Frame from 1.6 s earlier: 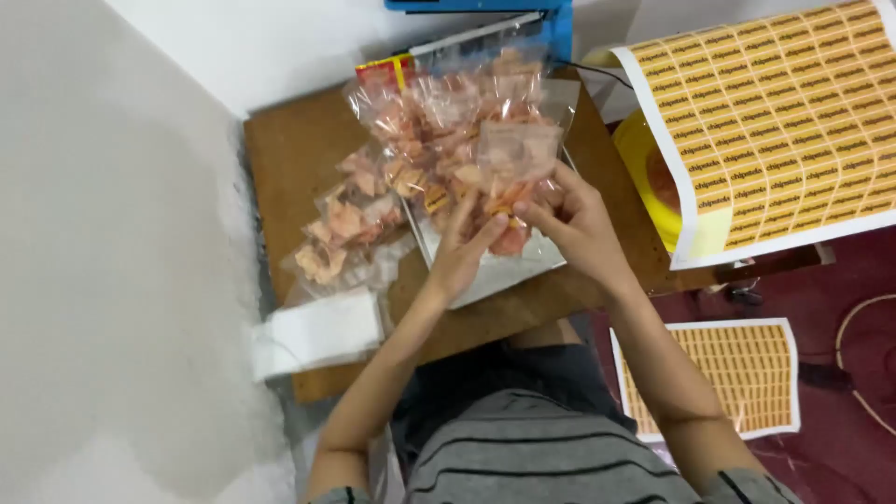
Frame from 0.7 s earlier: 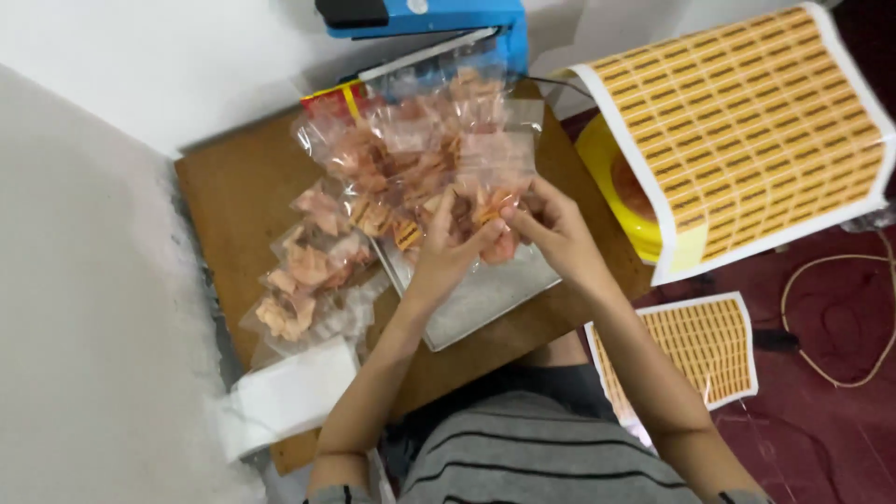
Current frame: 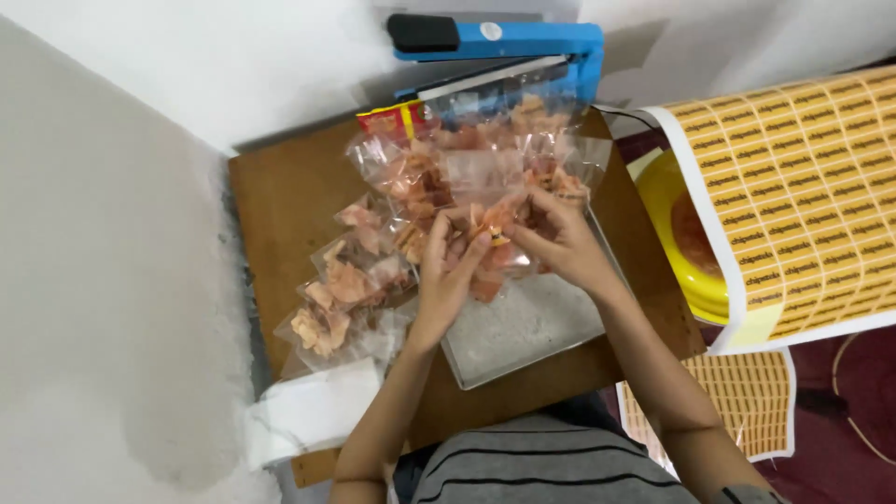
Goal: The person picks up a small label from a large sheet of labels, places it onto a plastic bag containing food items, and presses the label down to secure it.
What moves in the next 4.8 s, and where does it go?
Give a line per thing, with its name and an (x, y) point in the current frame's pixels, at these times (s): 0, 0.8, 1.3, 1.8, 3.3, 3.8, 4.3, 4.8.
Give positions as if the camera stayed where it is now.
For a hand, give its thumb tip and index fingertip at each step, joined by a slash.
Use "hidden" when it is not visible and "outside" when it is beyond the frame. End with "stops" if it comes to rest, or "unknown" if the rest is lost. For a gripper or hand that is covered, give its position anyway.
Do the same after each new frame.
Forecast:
clear bag of orange chips with label: (490, 221) (507, 260) (492, 263) (472, 261) (446, 270) (521, 248) (528, 237) (525, 249)
left hand: (491, 230)/(480, 214) (497, 281)/(490, 251) (488, 288)/(477, 259) (471, 296)/(459, 264) (454, 309)/(427, 270) (497, 303)/(479, 253) (486, 281)/(488, 242) (497, 280)/(484, 229)
right hand: (497, 226)/(504, 220) (503, 285)/(525, 266) (497, 296)/(512, 272) (475, 298)/(489, 274) (454, 293)/(455, 280) (536, 266)/(538, 262) (546, 253)/(543, 240) (545, 254)/(547, 234)

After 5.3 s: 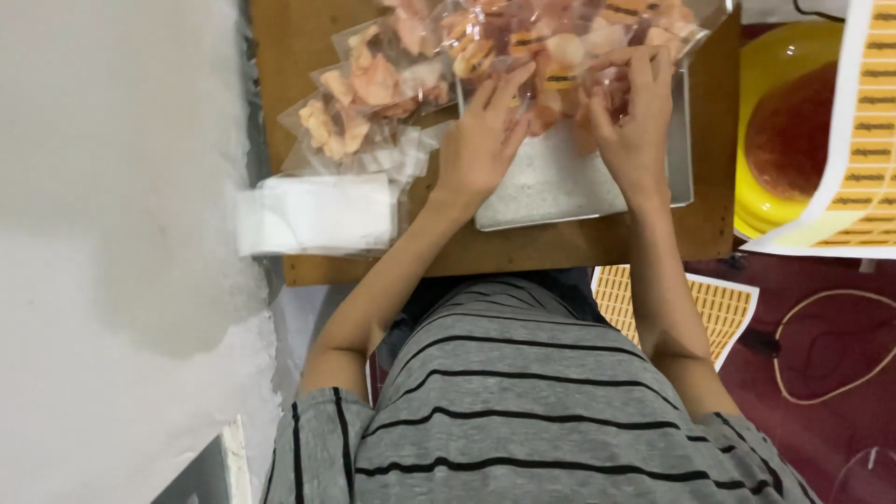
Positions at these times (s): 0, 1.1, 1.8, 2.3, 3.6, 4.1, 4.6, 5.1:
clear bag of orange chips with label: (560, 78) (599, 104) stops
clear bag with large pale chip: (342, 90) (338, 111) (372, 106) (609, 133) (779, 170) (731, 148) (737, 165) (760, 172)
left hand: (526, 114)/(530, 63) (308, 149)/(314, 109) (346, 131)/(337, 95) (621, 169)/(621, 138) (801, 216)/(811, 172) (773, 206)/(790, 152) (792, 201)/(787, 181) (829, 220)/(813, 200)
right hand: (606, 90)/(599, 70) (349, 143)/(343, 140) (374, 131)/(368, 87) (607, 175)/(639, 113) (824, 208)/(871, 157) outside (895, 211)/outside (876, 225)/outside

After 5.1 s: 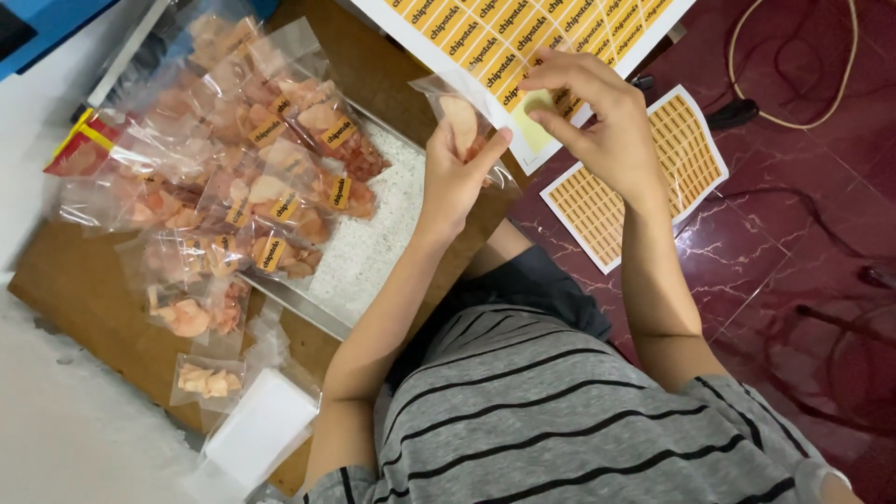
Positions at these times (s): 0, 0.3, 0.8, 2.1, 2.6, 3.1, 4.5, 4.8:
clear bag with large pale chip: (461, 123) (466, 121) (470, 119) (485, 122) (486, 124) (462, 129) (161, 231) (186, 225)
small yellow chipstela label: hidden hidden (526, 100) (541, 90) (556, 74) (568, 86) (144, 213) (173, 235)
left hand: (509, 130)/(493, 121) (512, 128)/(495, 133) (514, 125)/(492, 146) (529, 126)/(495, 159) (536, 132)/(496, 157) (519, 141)/(458, 161) (171, 238)/(119, 207) (184, 240)/(142, 217)
right hand: (530, 110)/(526, 87) (517, 126)/(509, 98) (510, 114)/(508, 99) (544, 98)/(543, 102) (574, 70)/(567, 70) (574, 74)/(568, 77) (149, 224)/(118, 177) (167, 238)/(154, 223)

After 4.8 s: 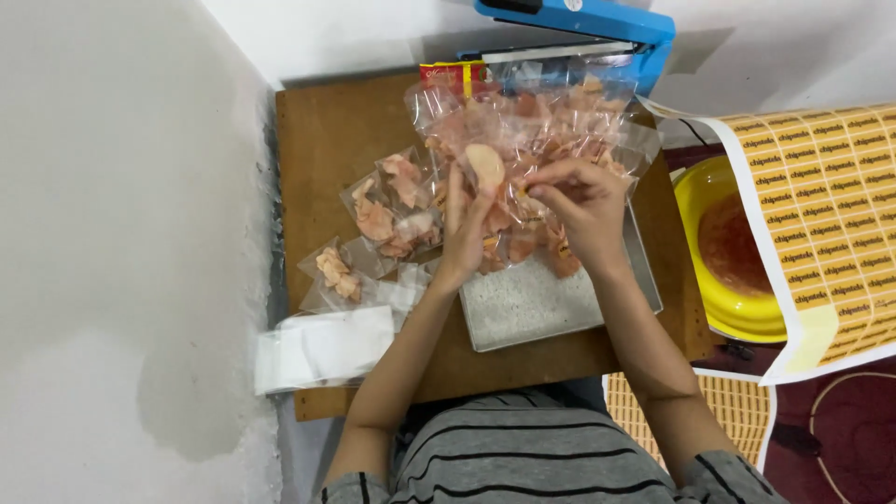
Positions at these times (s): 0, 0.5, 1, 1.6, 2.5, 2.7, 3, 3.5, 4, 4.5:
clear bag with large pale chip: (489, 178) (494, 189) (496, 189) (492, 177) (528, 195) (522, 190) (513, 193) (505, 194) (503, 189) (499, 187)
small yellow chipstela label: (524, 186) (541, 184) (538, 192) (531, 180) (545, 173) (542, 170) (522, 183) (512, 200) (520, 187) (518, 182)
left hand: (487, 187)/(462, 146) (496, 196)/(476, 154) (507, 200)/(485, 157) (507, 198)/(451, 158) (527, 200)/(525, 184) (517, 202)/(497, 181) (536, 212)/(521, 188) (528, 203)/(514, 170) (524, 202)/(511, 168) (516, 199)/(501, 166)
right hand: (519, 184)/(525, 171) (534, 177)/(539, 178) (525, 191)/(540, 183) (523, 179)/(527, 178) (537, 168)/(543, 162) (533, 170)/(542, 163) (517, 183)/(522, 173) (517, 193)/(521, 192) (518, 184)/(521, 180) (514, 180)/(515, 174)

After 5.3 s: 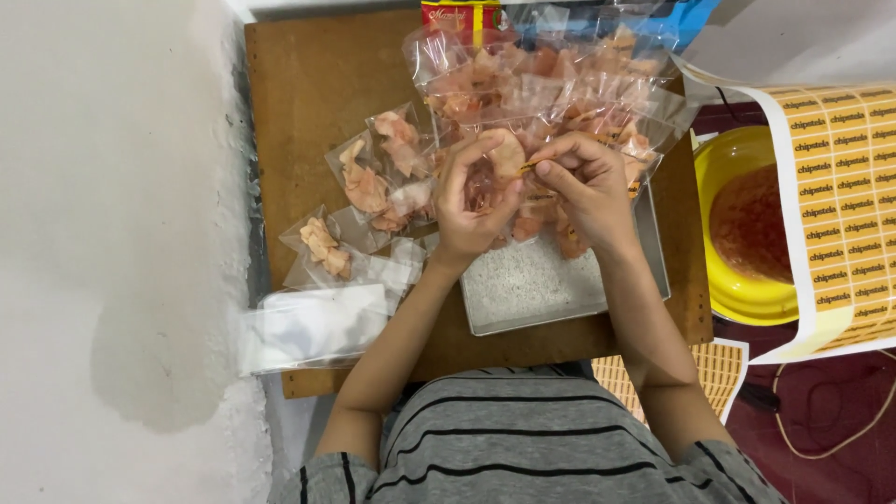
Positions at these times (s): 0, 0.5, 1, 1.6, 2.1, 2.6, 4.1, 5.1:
clear bag with large pale chip: (498, 161) (497, 161) (497, 160) (513, 171) (521, 173) (525, 174) (524, 182) (516, 187)
small yellow chipstela label: (528, 168) (531, 165) (544, 154) (529, 176) (529, 175) (529, 175) (533, 179) (517, 182)
left hand: (518, 177)/(494, 135) (517, 175)/(488, 130) (516, 175)/(485, 126) (533, 185)/(514, 138) (533, 186)/(518, 143) (532, 187)/(517, 151) (508, 181)/(521, 173) (507, 187)/(515, 161)
right hand: (535, 160)/(536, 154) (533, 159)/(536, 155) (533, 161)/(543, 148) (532, 172)/(534, 159) (532, 169)/(551, 136) (532, 172)/(563, 132) (518, 172)/(552, 145) (529, 170)/(536, 160)

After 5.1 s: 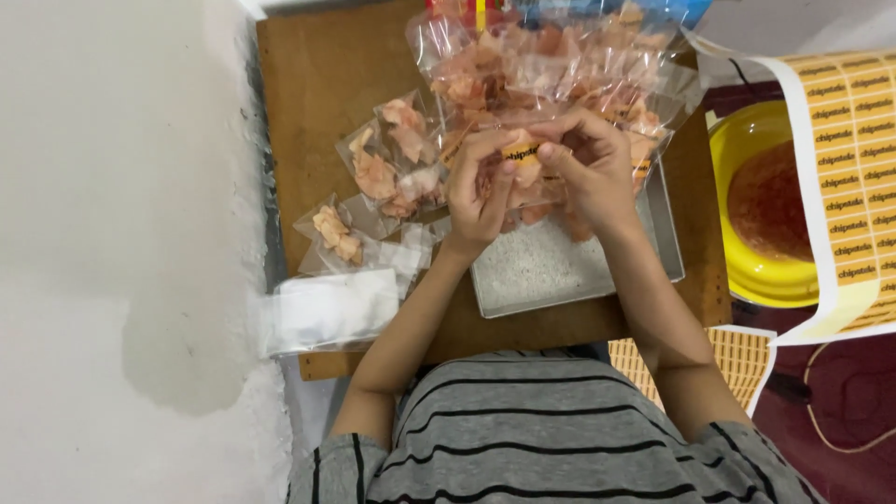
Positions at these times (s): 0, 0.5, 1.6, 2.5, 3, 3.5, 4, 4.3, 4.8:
left hand: (510, 157)/(516, 129) (512, 159)/(506, 131) (517, 158)/(502, 122) (524, 160)/(503, 115) (524, 161)/(501, 116) (524, 160)/(503, 119) (512, 153)/(503, 119) (511, 153)/(503, 119) (509, 152)/(496, 121)
right hand: (533, 142)/(540, 131) (538, 146)/(536, 130) (525, 151)/(542, 132) (535, 137)/(542, 123) (532, 143)/(544, 131) (532, 142)/(546, 133) (530, 137)/(539, 126) (532, 139)/(539, 128) (517, 156)/(534, 132)

